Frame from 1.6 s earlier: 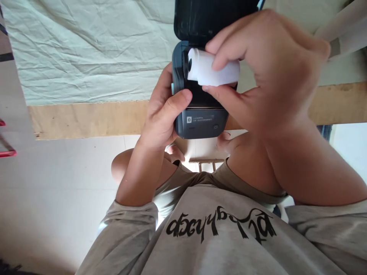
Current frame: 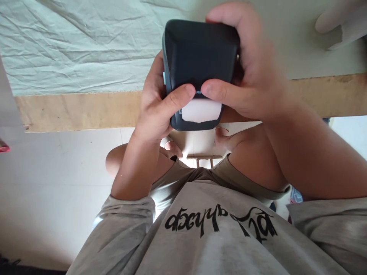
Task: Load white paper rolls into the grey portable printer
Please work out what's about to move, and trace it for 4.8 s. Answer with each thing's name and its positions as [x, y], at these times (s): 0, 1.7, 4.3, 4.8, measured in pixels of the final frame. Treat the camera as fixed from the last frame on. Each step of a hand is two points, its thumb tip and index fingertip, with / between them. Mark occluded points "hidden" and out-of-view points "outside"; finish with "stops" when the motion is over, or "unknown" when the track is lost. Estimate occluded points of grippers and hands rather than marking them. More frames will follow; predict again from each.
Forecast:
white paper roll with narrow core: hidden [207, 75] [256, 32] [256, 32]
left hand: [185, 81]/[190, 62] [171, 59]/[200, 56] [168, 63]/[197, 60] [176, 65]/[197, 58]
right hand: [203, 88]/[203, 24] [251, 29]/[235, 30] unknown

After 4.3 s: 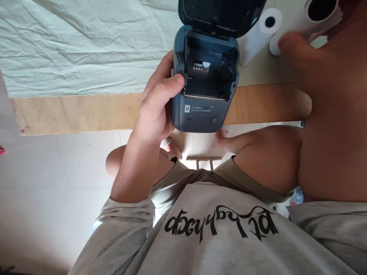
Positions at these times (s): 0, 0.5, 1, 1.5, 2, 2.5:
grey portable printer: [205, 73] [206, 74] [201, 80] [200, 76] [207, 73] [206, 78]
white paper roll with wide core: hidden hidden [218, 58] [206, 81] [207, 87] hidden
left hand: [171, 65]/[199, 62] [178, 68]/[199, 60] [164, 71]/[193, 58] [169, 62]/[206, 69] [202, 106]/[200, 34] [202, 75]/[196, 42]

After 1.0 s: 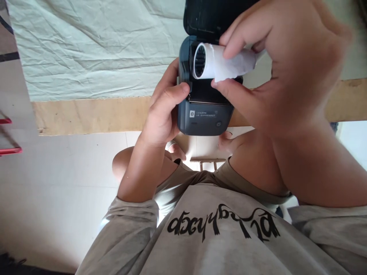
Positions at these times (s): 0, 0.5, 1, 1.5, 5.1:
grey portable printer: [206, 84] [206, 81] [212, 78] [211, 83] [210, 73]
white paper roll with wide core: [224, 62] [211, 84] [212, 90] hidden [349, 5]
left hand: [171, 76]/[198, 63] [177, 69]/[212, 74] [207, 109]/[206, 40] [208, 82]/[202, 48] [195, 70]/[201, 60]
right hand: [219, 81]/[222, 57] [214, 93]/[205, 99] unknown

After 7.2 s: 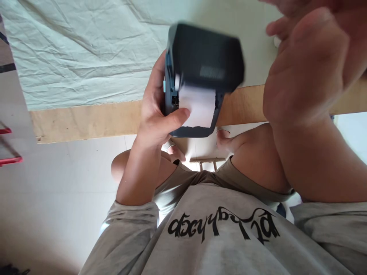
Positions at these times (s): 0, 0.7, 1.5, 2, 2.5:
grey portable printer: [200, 80] [194, 90] [194, 85] stops
white paper roll with narrow core: [197, 101] hidden hidden hidden [198, 86]
left hand: [194, 115]/[185, 63] [191, 98]/[184, 72] [168, 78]/[173, 85] [161, 71]/[175, 86] [177, 81]/[196, 70]

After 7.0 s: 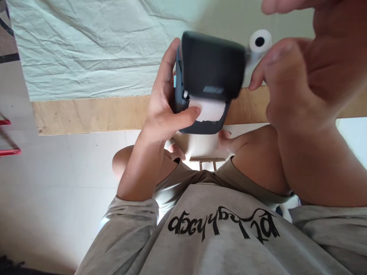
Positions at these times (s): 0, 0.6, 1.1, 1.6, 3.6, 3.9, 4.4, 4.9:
grey portable printer: [206, 82] [203, 79] [202, 78] [204, 77] [207, 74] [205, 74] [206, 75] [205, 79]
white paper roll with narrow core: [256, 48] [256, 48] [256, 48] [256, 48] [256, 48] [256, 49] [256, 59] hidden
white paper roll with wide core: [206, 107] hidden hidden [206, 78] [330, 16] stops
left hand: [196, 109]/[188, 46] [193, 78]/[195, 59] [172, 54]/[183, 89] [177, 65]/[190, 69] [166, 72]/[195, 60] [155, 73]/[193, 63] [171, 71]/[195, 67] [197, 78]/[201, 67]
right hand: [268, 51]/[250, 25] [217, 96]/[215, 53] [217, 100]/[211, 52] [255, 43]/[266, 34] [305, 36]/outside [235, 72]/[237, 24] [246, 77]/[244, 36] [215, 81]/[222, 59]

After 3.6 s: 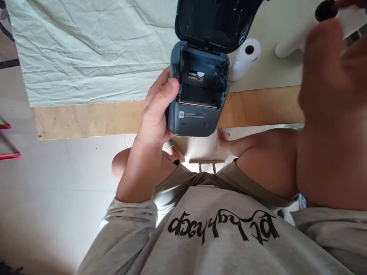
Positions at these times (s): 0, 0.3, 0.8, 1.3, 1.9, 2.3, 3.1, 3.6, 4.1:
grey portable printer: [199, 80] [198, 81] [198, 81] [197, 86] [195, 83] [200, 86] [200, 84] [199, 88] [196, 89]
white paper roll with narrow core: [244, 59] [240, 59] [246, 65] [209, 71] [200, 73] [205, 76] [202, 95] [198, 112] hidden
left hand: [159, 80]/[188, 67] [149, 81]/[186, 70] [164, 79]/[188, 73] [187, 86]/[193, 74] [183, 91]/[186, 54] [194, 96]/[193, 53] [185, 127]/[181, 51] [189, 112]/[188, 59] [154, 78]/[159, 31]
right hand: [291, 43]/outside [228, 77]/[228, 32] [238, 81]/[235, 43] [206, 87]/[212, 66] [207, 111]/[209, 109] [210, 89]/[214, 65] unknown

